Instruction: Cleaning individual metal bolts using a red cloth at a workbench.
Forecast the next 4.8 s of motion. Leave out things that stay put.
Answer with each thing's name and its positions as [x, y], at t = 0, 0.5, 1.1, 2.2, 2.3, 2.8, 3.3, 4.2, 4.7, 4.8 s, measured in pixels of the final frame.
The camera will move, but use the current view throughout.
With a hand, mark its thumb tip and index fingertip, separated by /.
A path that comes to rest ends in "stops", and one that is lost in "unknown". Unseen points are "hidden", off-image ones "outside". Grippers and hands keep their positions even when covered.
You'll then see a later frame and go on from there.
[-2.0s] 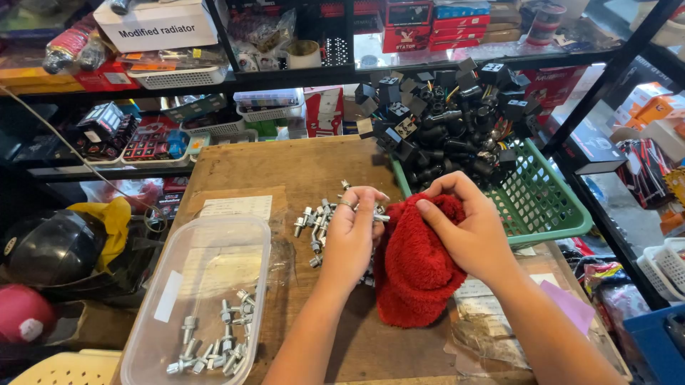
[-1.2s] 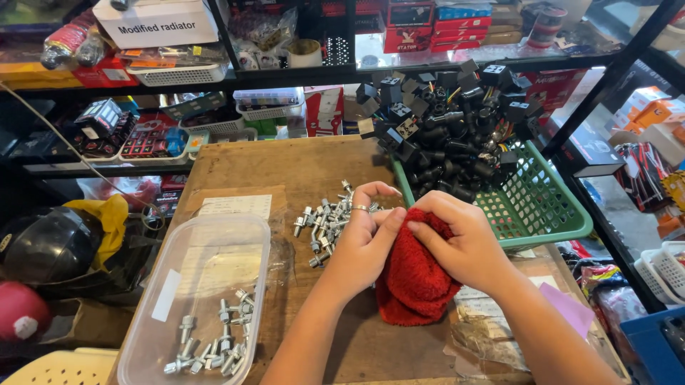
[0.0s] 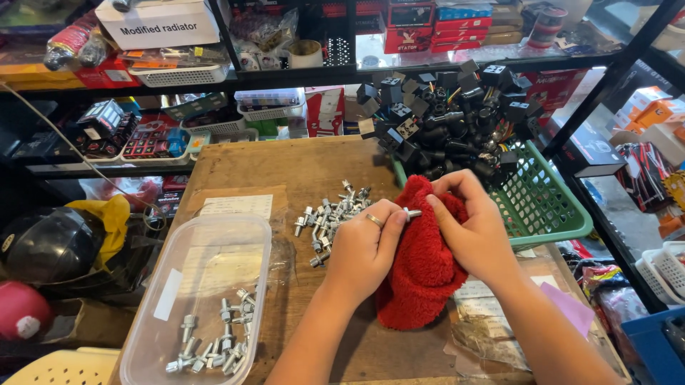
red cloth: [420, 259] [413, 265] [414, 274] [415, 268] [415, 267] [416, 259] [420, 259] [418, 264] [422, 256] [420, 258]
silver metal bolt: [411, 214] [407, 212] [412, 216] [405, 215] [404, 214] [398, 206] [412, 206] [404, 200] [407, 207] [408, 210]
left hand: [403, 212]/[403, 228] [403, 211]/[401, 225] [412, 220]/[409, 226] [409, 218]/[399, 218] [409, 216]/[399, 216] [399, 207]/[391, 210] [401, 211]/[409, 200] [408, 213]/[402, 198] [414, 213]/[412, 200] [414, 216]/[412, 204]
right hand: [432, 198]/[435, 193] [415, 211]/[414, 206] [424, 206]/[419, 224] [411, 222]/[417, 215] [411, 220]/[417, 214] [420, 204]/[421, 190] [432, 196]/[424, 195] [414, 215]/[417, 203] [434, 197]/[432, 187] [426, 200]/[424, 192]

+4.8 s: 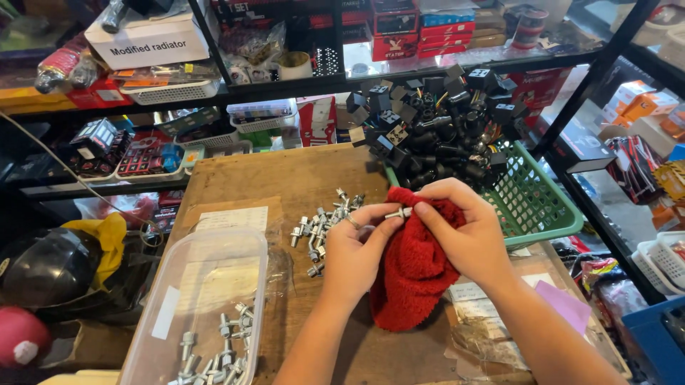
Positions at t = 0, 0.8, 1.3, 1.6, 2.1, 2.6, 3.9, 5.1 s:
left hand: [405, 220]/[403, 208] [393, 210]/[388, 232] [396, 215]/[388, 235] [394, 215]/[388, 235] [396, 217]/[389, 236] [397, 219]/[392, 235] [395, 216]/[392, 230] [391, 209]/[392, 229]
right hand: [417, 203]/[414, 196] [400, 227]/[389, 206] [402, 225]/[402, 217] [401, 229]/[412, 219] [409, 221]/[418, 222] [415, 214]/[416, 224] [417, 207]/[407, 210] [420, 210]/[410, 210]

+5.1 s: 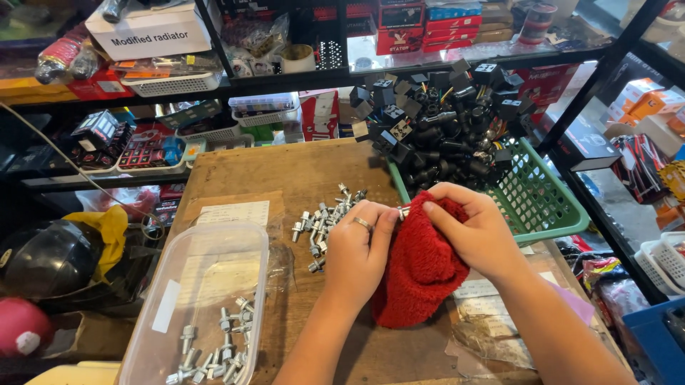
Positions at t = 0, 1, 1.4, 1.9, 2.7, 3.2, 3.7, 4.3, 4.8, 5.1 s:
silver metal bolt: [404, 212] [391, 206] [401, 209] [403, 210] [402, 208] [405, 214] [411, 213] [395, 207] [366, 192] [380, 195]
left hand: [394, 206]/[395, 226] [394, 212]/[382, 208] [402, 213]/[391, 213] [400, 219]/[385, 211] [402, 213]/[385, 198] [407, 218]/[383, 197] [410, 214]/[410, 227] [397, 210]/[387, 208] [367, 198]/[354, 190] [382, 208]/[367, 201]
right hand: [423, 208]/[413, 207] [404, 225]/[402, 204] [409, 215]/[413, 195] [415, 214]/[418, 198] [410, 221]/[404, 198] [408, 224]/[396, 207] [406, 228]/[418, 213] [402, 226]/[412, 195] [410, 214]/[419, 190] [414, 208]/[418, 184]

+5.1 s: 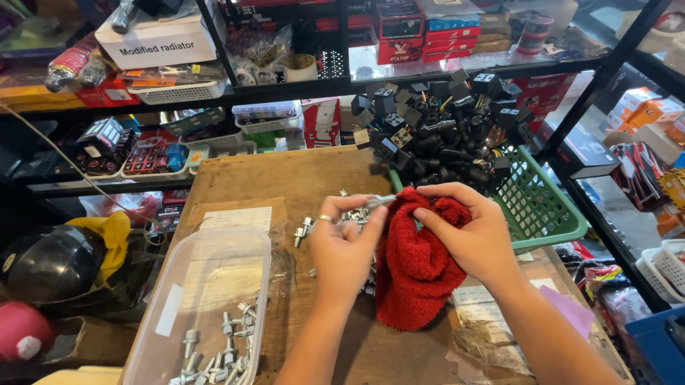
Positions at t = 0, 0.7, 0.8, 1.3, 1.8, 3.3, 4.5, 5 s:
silver metal bolt: [380, 201] [385, 203] [364, 198] [327, 217] [331, 223] [396, 212] [403, 213] [405, 217]
left hand: [382, 213]/[367, 207] [382, 211]/[375, 201] [363, 204]/[355, 194] [336, 205]/[330, 194] [350, 229]/[328, 196] [388, 213]/[391, 189] [399, 220]/[397, 212] [395, 218]/[383, 201]
right hand: [413, 214]/[417, 190] [418, 210]/[422, 196] [419, 208]/[422, 195] [418, 207]/[422, 196] [415, 211]/[418, 197] [404, 225]/[403, 212] [411, 215]/[409, 209] [409, 217]/[408, 213]

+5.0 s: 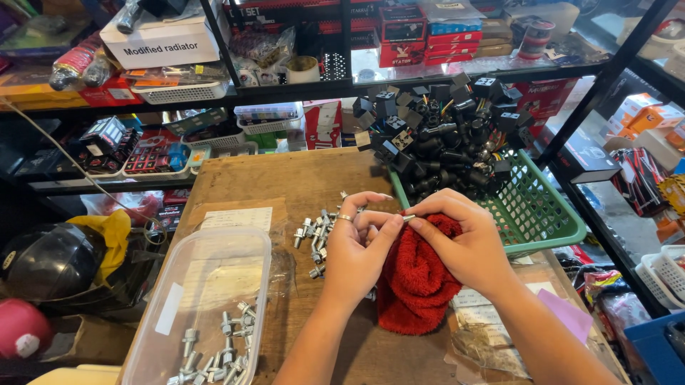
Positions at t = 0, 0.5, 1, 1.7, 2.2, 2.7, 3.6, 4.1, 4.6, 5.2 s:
red cloth: [417, 274] [419, 272] [418, 273] [418, 278] [417, 275] [419, 261] [419, 264] [423, 261] [420, 253] [420, 256]
silver metal bolt: [407, 218] [402, 215] [407, 217] [411, 224] [413, 221] [403, 212] [405, 222] [410, 222] [376, 213] [406, 219]
left hand: [397, 219]/[385, 202] [399, 224]/[395, 213] [407, 224]/[402, 213] [414, 230]/[411, 220] [414, 228]/[410, 219] [401, 219]/[397, 207] [408, 227]/[403, 221] [409, 227]/[405, 226] [360, 210]/[372, 239] [397, 215]/[400, 238]
right hand: [410, 218]/[409, 214] [411, 217]/[410, 208] [414, 214]/[413, 211] [416, 215]/[415, 221] [416, 214]/[416, 217] [436, 197]/[434, 186] [416, 217]/[413, 195] [426, 210]/[421, 202] [442, 199]/[428, 188] [432, 201]/[433, 199]

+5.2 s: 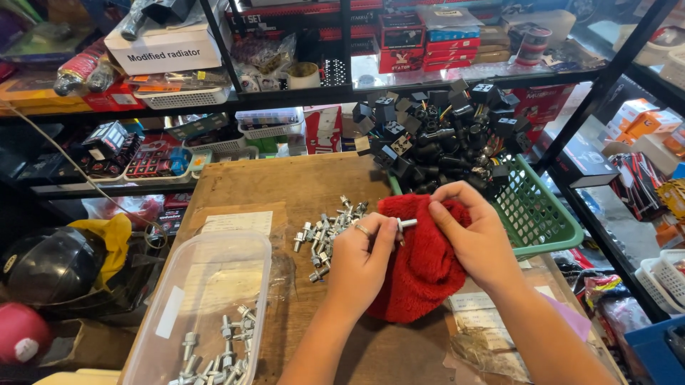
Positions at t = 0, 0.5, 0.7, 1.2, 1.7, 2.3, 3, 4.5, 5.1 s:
left hand: [395, 219]/[399, 242] [396, 222]/[395, 231] [400, 224]/[398, 231] [402, 223]/[397, 229] [398, 221]/[396, 227] [399, 223]/[396, 225] [405, 228]/[403, 228] [408, 229]/[402, 226] [401, 226]/[396, 222]
right hand: [430, 205]/[431, 203] [410, 226]/[404, 215] [413, 221]/[407, 217] [415, 216]/[410, 213] [422, 210]/[416, 205] [401, 237]/[402, 208] [410, 224]/[414, 208] [413, 220]/[408, 210] [432, 201]/[420, 191]

